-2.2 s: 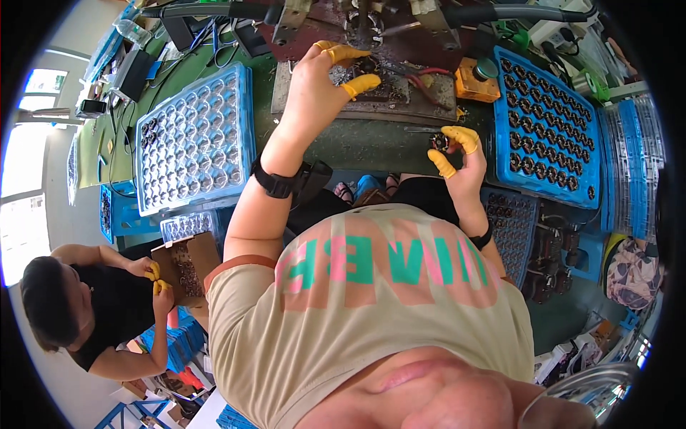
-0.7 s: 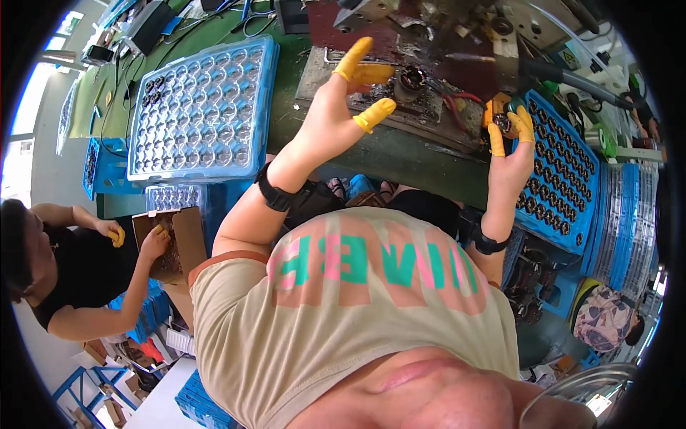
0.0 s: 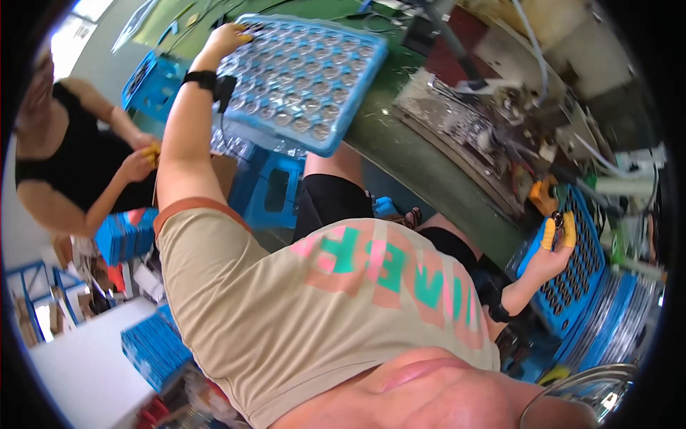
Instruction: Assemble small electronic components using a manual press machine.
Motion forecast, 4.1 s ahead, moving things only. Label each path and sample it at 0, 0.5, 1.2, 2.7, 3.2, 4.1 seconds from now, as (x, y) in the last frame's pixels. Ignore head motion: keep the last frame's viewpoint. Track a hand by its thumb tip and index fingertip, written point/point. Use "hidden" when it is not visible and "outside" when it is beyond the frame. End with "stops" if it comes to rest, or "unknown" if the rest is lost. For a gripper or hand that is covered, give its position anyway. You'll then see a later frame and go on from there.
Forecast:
small round black electronic component: (557, 219) (568, 320) (557, 311) hidden hidden hidden
small round black electronic component: (494, 139) (494, 139) (494, 139) (494, 139) (494, 134) (487, 220)
small round black electronic component: (240, 31) (229, 31) (295, 62) (356, 101) (356, 104) (489, 129)
left hand: (251, 40)/(243, 33) (235, 34)/(230, 32) (285, 69)/(285, 49) (358, 115)/(354, 93) (359, 117)/(357, 95) (493, 147)/(492, 114)
right hand: (552, 222)/(567, 218) (566, 318)/(573, 324) (555, 312)/(562, 305) (463, 203)/(466, 193) (497, 152)/(515, 138) (475, 222)/(498, 213)

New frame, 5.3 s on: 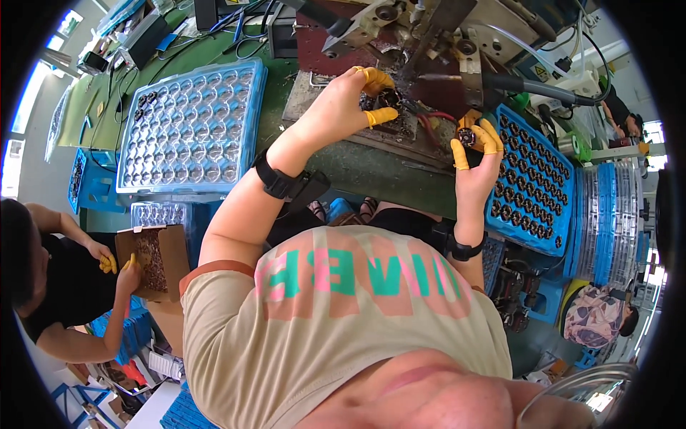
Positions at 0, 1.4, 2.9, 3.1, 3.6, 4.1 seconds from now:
small round black electronic component: (465, 136) (478, 136) (568, 183) (564, 182) hidden hidden
small round black electronic component: (138, 114) (138, 114) (160, 136) (173, 137) (259, 118) (265, 127)
left hand: (393, 115)/(388, 86) (199, 103)/(196, 94) (170, 143)/(162, 124) (184, 144)/(175, 124) (265, 132)/(255, 110) (270, 139)/(264, 117)
right hand: (452, 142)/(476, 129) (466, 136)/(484, 127) (566, 189)/(569, 179) (567, 188)/(569, 178) (449, 189)/(449, 177) (394, 182)/(392, 172)

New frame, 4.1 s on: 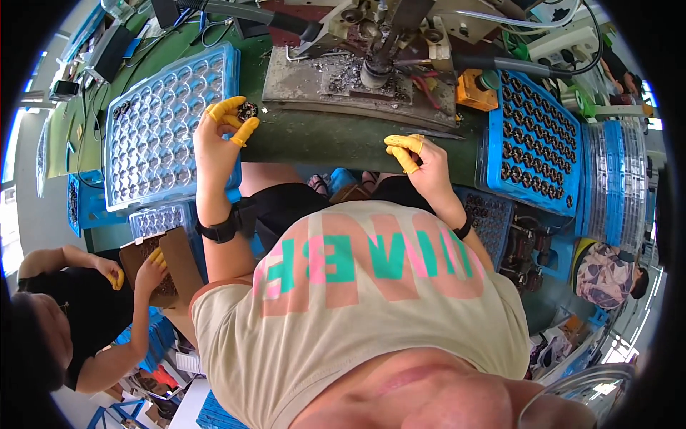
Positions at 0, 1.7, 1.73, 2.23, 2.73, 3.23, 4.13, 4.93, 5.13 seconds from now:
small round black electronic component: (376, 66) (413, 150) (413, 150) (476, 102) (475, 92) (530, 132) (570, 171) (559, 193) (556, 192)
small round black electronic component: (248, 112) (376, 63) stops
small round black electronic component: (126, 106) (126, 106) (126, 106) (126, 106) (126, 106) (123, 110) (125, 118) (217, 107) (215, 107)
left hand: (255, 123)/(244, 102) (386, 80)/(364, 47) (387, 81)/(365, 48) (382, 77)/(367, 38) (167, 108)/(162, 103) (134, 105)/(125, 115) (130, 119)/(122, 104) (221, 123)/(209, 98) (220, 123)/(208, 98)
right hand: (394, 150)/(392, 140) (408, 160)/(422, 140) (409, 160)/(422, 140) (463, 108)/(487, 96) (468, 96)/(489, 89) (525, 137)/(539, 125) (568, 176)/(572, 169) (559, 199)/(561, 189) (562, 195)/(565, 186)

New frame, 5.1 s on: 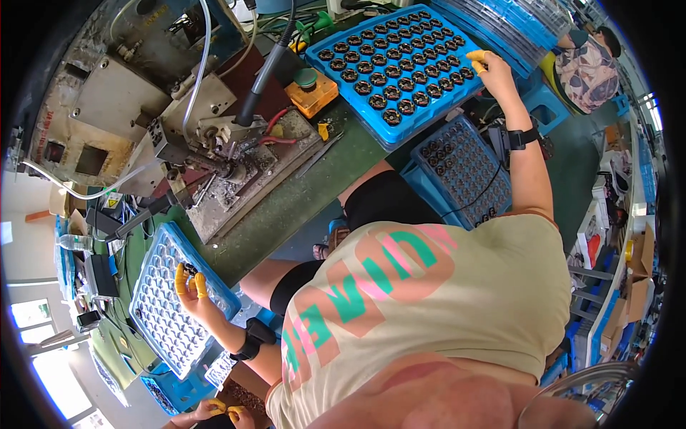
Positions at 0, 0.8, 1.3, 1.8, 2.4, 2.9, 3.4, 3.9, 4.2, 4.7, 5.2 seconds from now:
small round black electronic component: (232, 165) (232, 165) (234, 154) (313, 170) (319, 158) (260, 165) (253, 169) (253, 166) (254, 169) (258, 165) (248, 177)
small round black electronic component: (189, 270) (204, 267) (200, 262) (223, 166) stops
left hand: (201, 276)/(181, 268) (218, 270)/(198, 261) (212, 262)/(197, 255) (239, 168)/(216, 163) (244, 174)/(221, 159) (244, 174)/(212, 161) (245, 176)/(225, 161) (246, 176)/(228, 160) (245, 178)/(229, 161) (247, 179)/(233, 162) (241, 180)/(212, 170)
right hand: (474, 69)/(468, 60) (280, 152)/(271, 138) (242, 166)/(232, 139) (316, 187)/(312, 160) (319, 175)/(317, 146) (267, 182)/(255, 152) (261, 188)/(247, 157) (260, 184)/(247, 152) (262, 187)/(247, 158) (265, 184)/(250, 154) (256, 191)/(238, 164)

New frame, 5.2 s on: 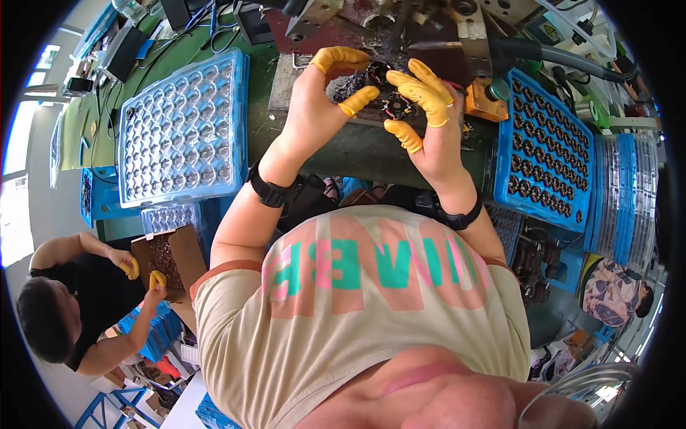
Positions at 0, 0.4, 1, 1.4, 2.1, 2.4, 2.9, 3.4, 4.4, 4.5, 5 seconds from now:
small round black electronic component: (397, 106) (436, 110) (480, 105) (486, 95) (406, 159) (391, 161) (374, 180) (374, 184) (574, 200) hidden hidden
left hand: (376, 95)/(359, 58) (395, 93)/(375, 56) (347, 114)/(329, 81) (286, 158)/(270, 142) (359, 160)/(365, 146) (369, 162)/(375, 147) (356, 174)/(360, 168) (358, 174)/(361, 175) (262, 177)/(268, 171) (246, 178)/(251, 169) (177, 169)/(181, 162)
right hand: (384, 122)/(404, 88) (418, 124)/(443, 92) (468, 108)/(489, 91) (477, 93)/(501, 87) (402, 181)/(417, 145) (386, 183)/(400, 149) (377, 202)/(376, 168) (377, 204)/(378, 171) (572, 201)/(577, 191) (577, 203)/(580, 195) (481, 164)/(482, 156)

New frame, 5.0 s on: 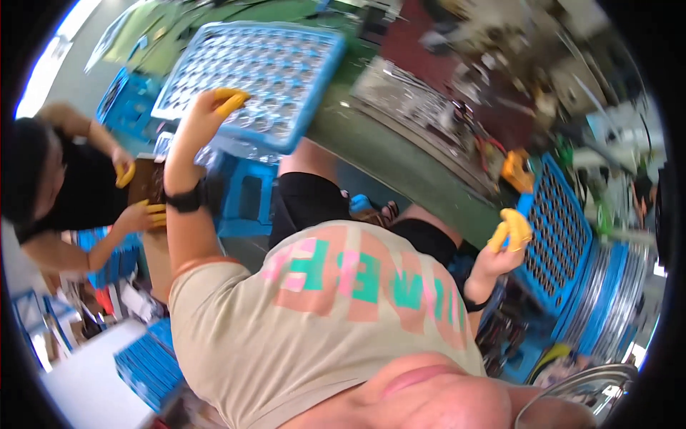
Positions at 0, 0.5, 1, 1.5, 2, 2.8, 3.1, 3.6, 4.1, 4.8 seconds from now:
small round black electronic component: (461, 112) (461, 112) (461, 112) (468, 118) (500, 165) (483, 196) (509, 192) (521, 180) (524, 198) (519, 215)
small round black electronic component: hidden (211, 36) (214, 28) (254, 64) (454, 98) (461, 112) stops
left hand: (241, 101)/(246, 98) (218, 41)/(215, 38) (220, 31)/(211, 27) (262, 78)/(261, 52) (454, 118)/(457, 87) (464, 131)/(462, 105) (458, 133)/(460, 90) (311, 97)/(311, 77) (307, 99)/(309, 88) (311, 108)/(315, 97)
right hand: (505, 221)/(508, 214) (459, 196)/(463, 188) (473, 190)/(476, 182) (458, 129)/(482, 116) (484, 166)/(506, 160) (465, 197)/(492, 192) (492, 188)/(518, 187) (509, 179)/(530, 179) (503, 199)/(532, 195) (493, 216)/(524, 211)

